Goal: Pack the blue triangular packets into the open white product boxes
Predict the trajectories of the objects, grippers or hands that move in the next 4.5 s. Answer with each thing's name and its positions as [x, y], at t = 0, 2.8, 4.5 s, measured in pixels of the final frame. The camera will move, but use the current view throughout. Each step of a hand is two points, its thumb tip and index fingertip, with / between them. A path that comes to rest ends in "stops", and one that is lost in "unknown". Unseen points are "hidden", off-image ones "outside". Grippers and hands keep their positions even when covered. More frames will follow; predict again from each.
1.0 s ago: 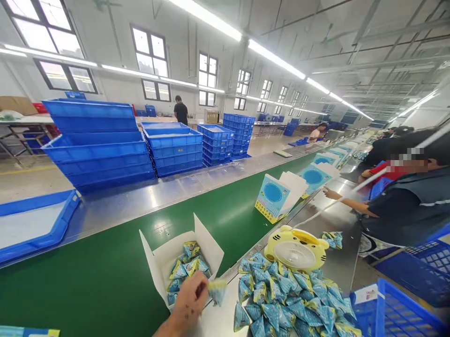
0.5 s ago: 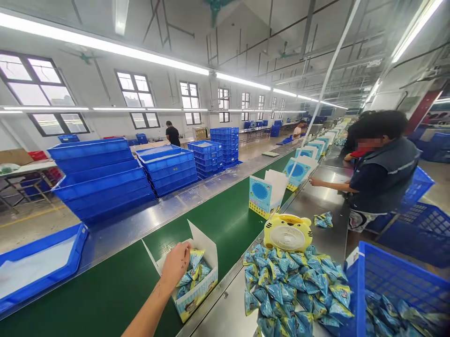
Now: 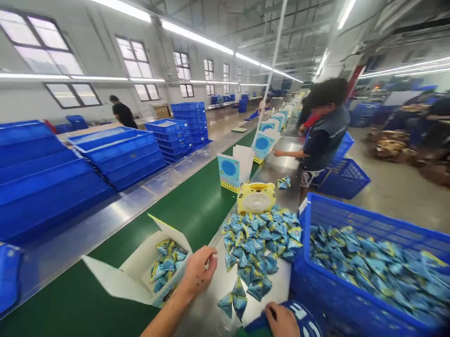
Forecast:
blue triangular packet: [239, 300] [239, 300] [244, 285]
blue triangular packet: [226, 305] [235, 309] [234, 297]
left hand: [213, 260]/[216, 257] [232, 306]/[233, 312] [236, 281]/[229, 280]

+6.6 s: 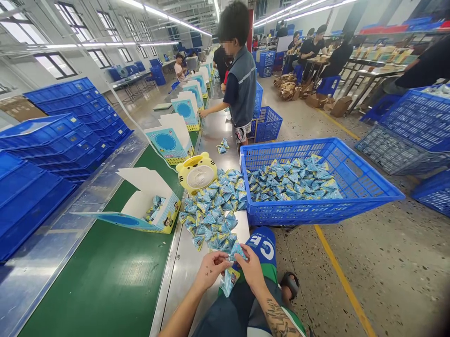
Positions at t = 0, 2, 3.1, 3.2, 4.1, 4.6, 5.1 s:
blue triangular packet: hidden [199, 237] hidden hidden [198, 249] [208, 256] [210, 255]
right hand: [234, 252]/[236, 245] [241, 252]/[239, 254] [241, 253]/[238, 258] stops

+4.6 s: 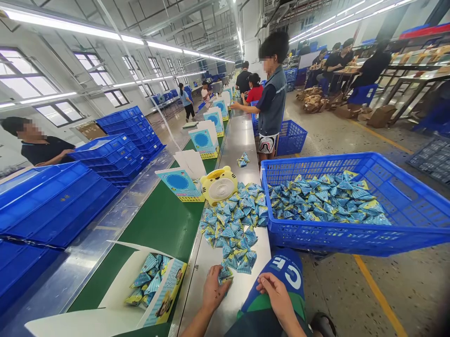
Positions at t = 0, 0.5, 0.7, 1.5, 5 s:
left hand: [227, 280]/[224, 270] [224, 280]/[226, 273] [223, 282]/[225, 275] [224, 275]/[227, 278] [218, 263]/[218, 257]

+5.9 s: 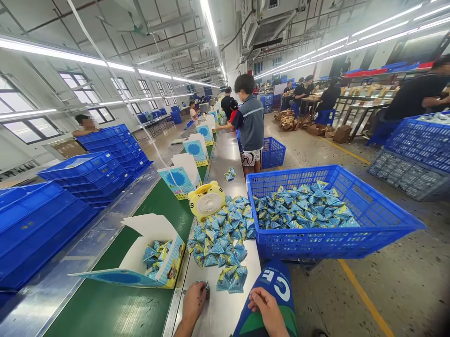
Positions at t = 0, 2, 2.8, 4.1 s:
blue triangular packet: [223, 282] [215, 302] [204, 301] [207, 303]
left hand: [203, 288]/[207, 289] [210, 294]/[206, 300] [201, 290]/[204, 287] [203, 291]/[202, 296]

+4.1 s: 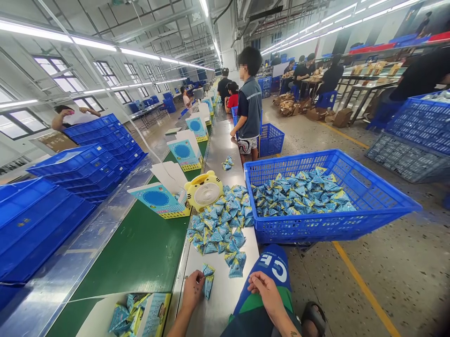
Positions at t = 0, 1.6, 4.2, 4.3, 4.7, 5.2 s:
blue triangular packet: hidden hidden hidden [197, 244] [197, 252] [200, 265]

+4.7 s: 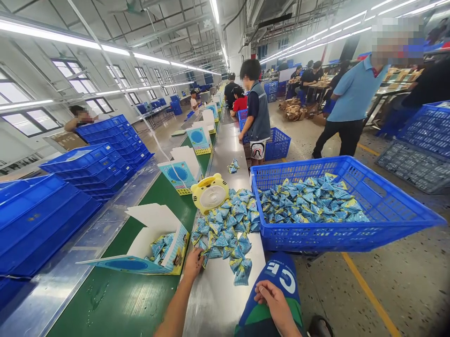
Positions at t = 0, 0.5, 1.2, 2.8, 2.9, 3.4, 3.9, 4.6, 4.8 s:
blue triangular packet: [204, 257] [207, 272] [209, 284] [220, 287] [220, 287] [220, 287] [220, 287] [225, 297] [223, 302]
blue triangular packet: hidden [202, 258] [202, 258] [200, 270] [203, 274] [208, 283] [209, 284] [210, 284] [206, 284]
left hand: [203, 256]/[205, 252] [202, 265]/[203, 265] [207, 282]/[206, 278] [198, 270]/[196, 266] [199, 274]/[199, 269] [209, 286]/[208, 277] unknown

